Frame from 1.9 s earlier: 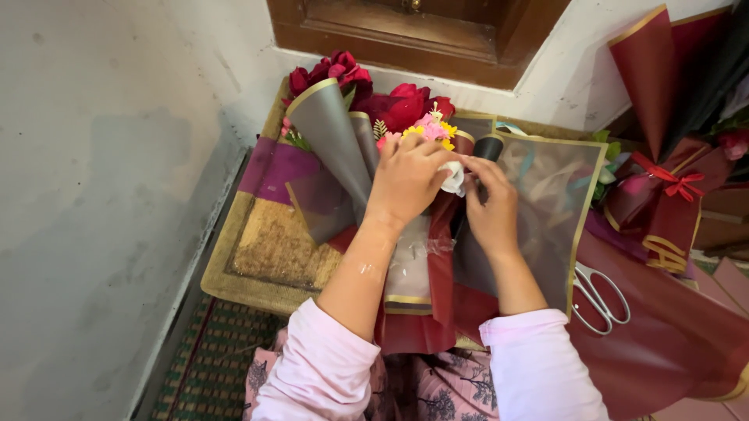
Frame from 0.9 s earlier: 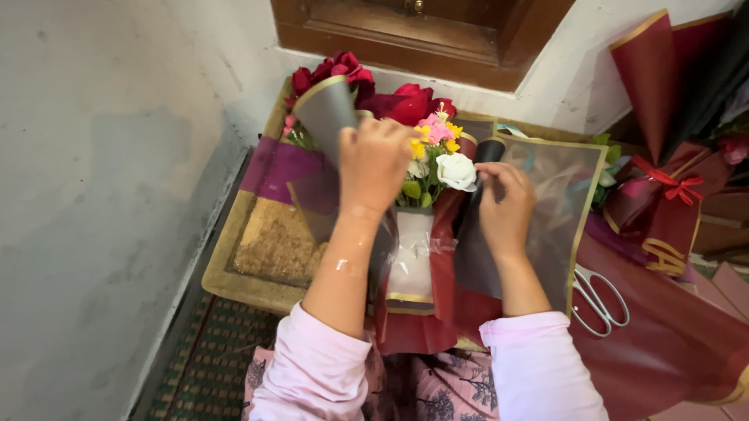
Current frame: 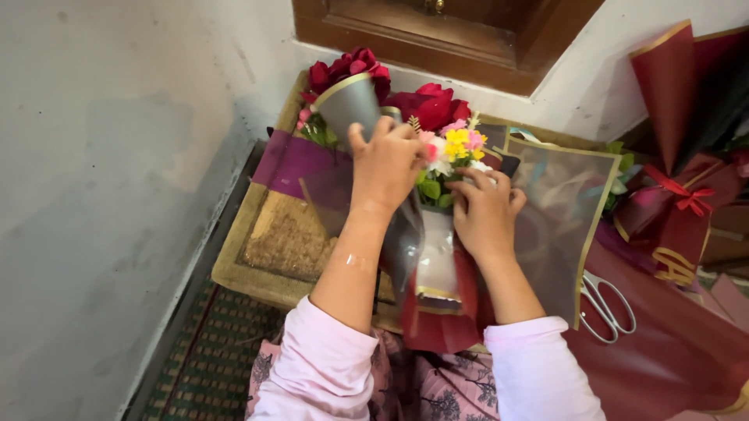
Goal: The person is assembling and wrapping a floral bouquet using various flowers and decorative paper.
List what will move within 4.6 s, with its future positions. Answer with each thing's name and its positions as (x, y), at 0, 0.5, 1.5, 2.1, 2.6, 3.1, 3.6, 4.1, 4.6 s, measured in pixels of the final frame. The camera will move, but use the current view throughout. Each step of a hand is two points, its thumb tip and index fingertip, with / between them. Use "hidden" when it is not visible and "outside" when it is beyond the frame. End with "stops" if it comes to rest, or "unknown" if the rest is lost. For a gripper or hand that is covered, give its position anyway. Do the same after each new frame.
left hand: (422, 167)/(422, 164) (451, 181)/(445, 182) (450, 174)/(449, 179) (453, 170)/(453, 170) (453, 184)/(459, 170) (454, 189)/(456, 174) (456, 180)/(451, 180) (450, 164)/(443, 168) (459, 184)/(452, 170)
right hand: (455, 198)/(447, 192) (461, 177)/(466, 178) (472, 173)/(469, 186) (457, 180)/(465, 186) (469, 177)/(467, 185) (463, 178)/(465, 178) (469, 175)/(468, 183) (448, 187)/(459, 176) (464, 178)/(465, 176)

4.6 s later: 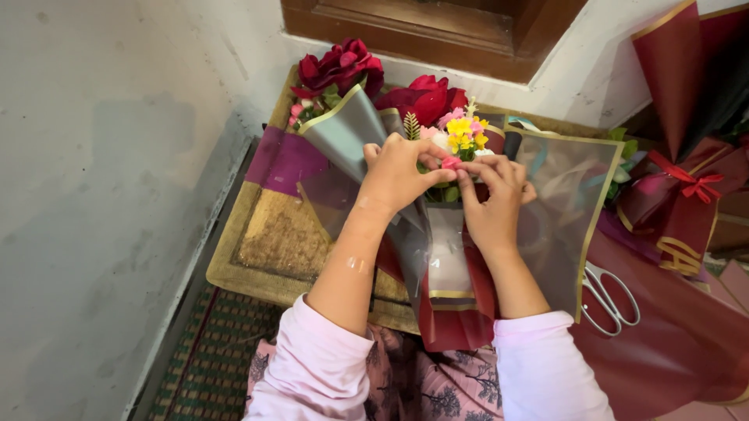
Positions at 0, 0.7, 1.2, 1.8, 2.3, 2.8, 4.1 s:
left hand: (452, 176)/(444, 163) (399, 160)/(397, 120) (402, 168)/(392, 153) (437, 180)/(430, 177) (454, 179)/(432, 172) (438, 180)/(437, 173) (436, 174)/(440, 157)
right hand: (456, 171)/(458, 169) (451, 178)/(454, 174) (451, 180)/(453, 177) (456, 169)/(460, 175) (455, 174)/(454, 173) (448, 182)/(450, 173) (444, 179)/(450, 158)

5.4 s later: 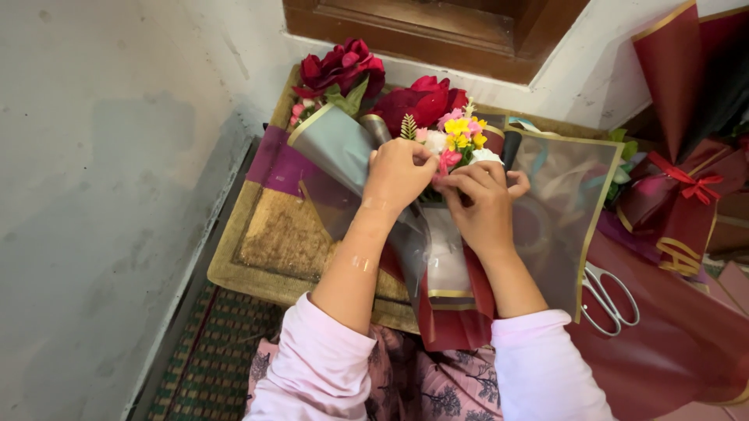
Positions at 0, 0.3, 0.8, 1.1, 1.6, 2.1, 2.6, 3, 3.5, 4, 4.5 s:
flower bouquet in gray and maroon wrapping paper: (441, 198) (443, 197) (443, 199) (445, 207) (448, 208) (448, 208) (448, 212) (446, 213) (445, 215) (449, 222) (449, 211)
left hand: (434, 160)/(435, 167) (417, 143)/(424, 127) (436, 165)/(435, 148) (434, 184)/(431, 180) (454, 176)/(447, 183) (442, 200)/(442, 203) (432, 189)/(440, 201) (429, 147)/(423, 146) (439, 172)/(433, 161) (448, 178)/(440, 168) (445, 179)/(448, 161)
right hand: (440, 186)/(439, 183) (479, 166)/(479, 153) (477, 170)/(473, 158) (471, 173)/(469, 166) (458, 191)/(469, 177) (458, 190)/(469, 171) (460, 189)/(456, 168) (459, 189)/(458, 184) (458, 192)/(455, 154) (469, 188)/(464, 185) (478, 177)/(473, 183)

